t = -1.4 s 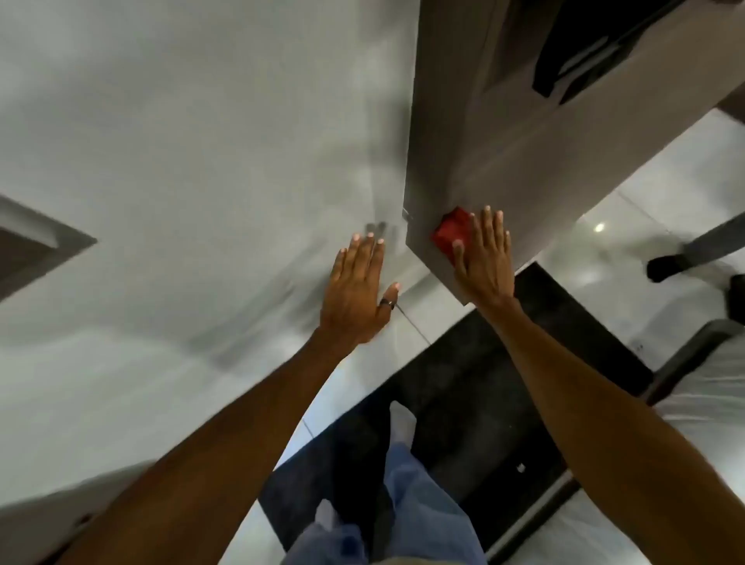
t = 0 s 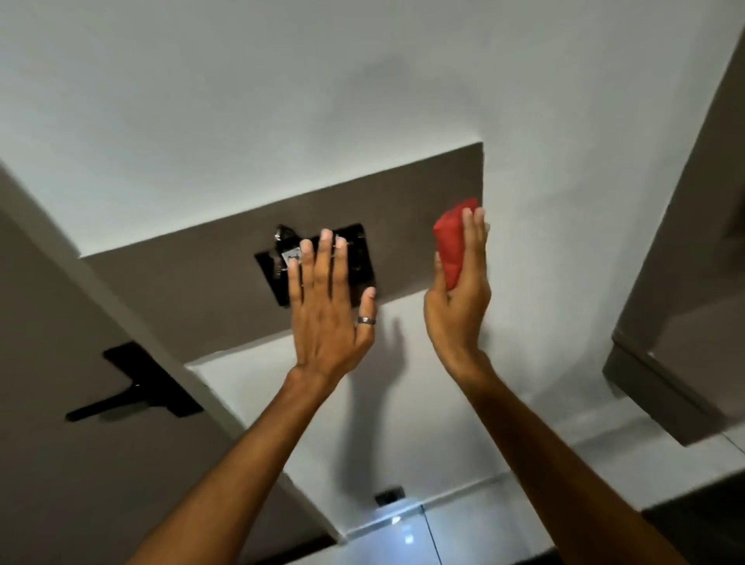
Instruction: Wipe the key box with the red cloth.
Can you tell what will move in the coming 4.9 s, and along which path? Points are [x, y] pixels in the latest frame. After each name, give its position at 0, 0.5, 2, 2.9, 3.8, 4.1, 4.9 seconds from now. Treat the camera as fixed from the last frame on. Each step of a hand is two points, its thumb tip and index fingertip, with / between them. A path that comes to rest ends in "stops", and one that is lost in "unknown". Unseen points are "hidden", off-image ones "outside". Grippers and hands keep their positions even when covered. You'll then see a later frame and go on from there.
red cloth: [455, 239] [340, 242] [343, 241] [355, 239] [344, 245] [347, 244] [297, 268]
left hand: [363, 283]/[331, 239] [244, 270]/[214, 230] [247, 270]/[217, 232] [247, 270]/[219, 232] [249, 270]/[222, 233] [246, 269]/[220, 233] [242, 273]/[220, 237]
right hand: [443, 261]/[469, 217] [327, 263]/[328, 219] [321, 248]/[322, 214] [345, 245]/[345, 211] [326, 261]/[322, 226] [327, 248]/[328, 215] [279, 279]/[287, 241]

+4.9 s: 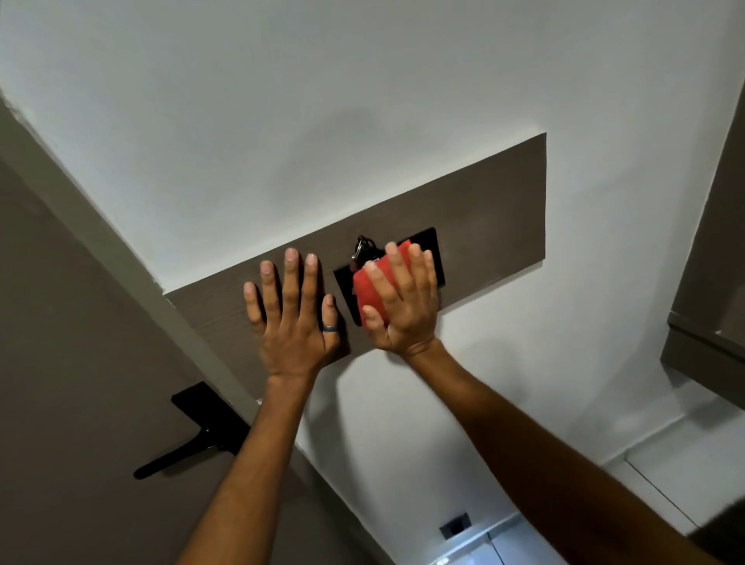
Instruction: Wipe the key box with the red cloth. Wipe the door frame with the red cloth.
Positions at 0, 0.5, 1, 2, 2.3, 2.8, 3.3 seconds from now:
red cloth: [382, 280] [382, 289] [407, 277] [419, 260] [480, 232] [609, 324] outside
left hand: [321, 293]/[301, 257] [321, 294]/[299, 257] [320, 294]/[299, 258] [320, 293]/[300, 256] [323, 286]/[289, 254] [558, 321]/[537, 281] [675, 328]/[649, 301]
right hand: [364, 293]/[368, 253] [367, 306]/[361, 270] [399, 275]/[410, 240] [403, 262]/[407, 232] [477, 242]/[475, 215] [619, 296]/[595, 316] outside

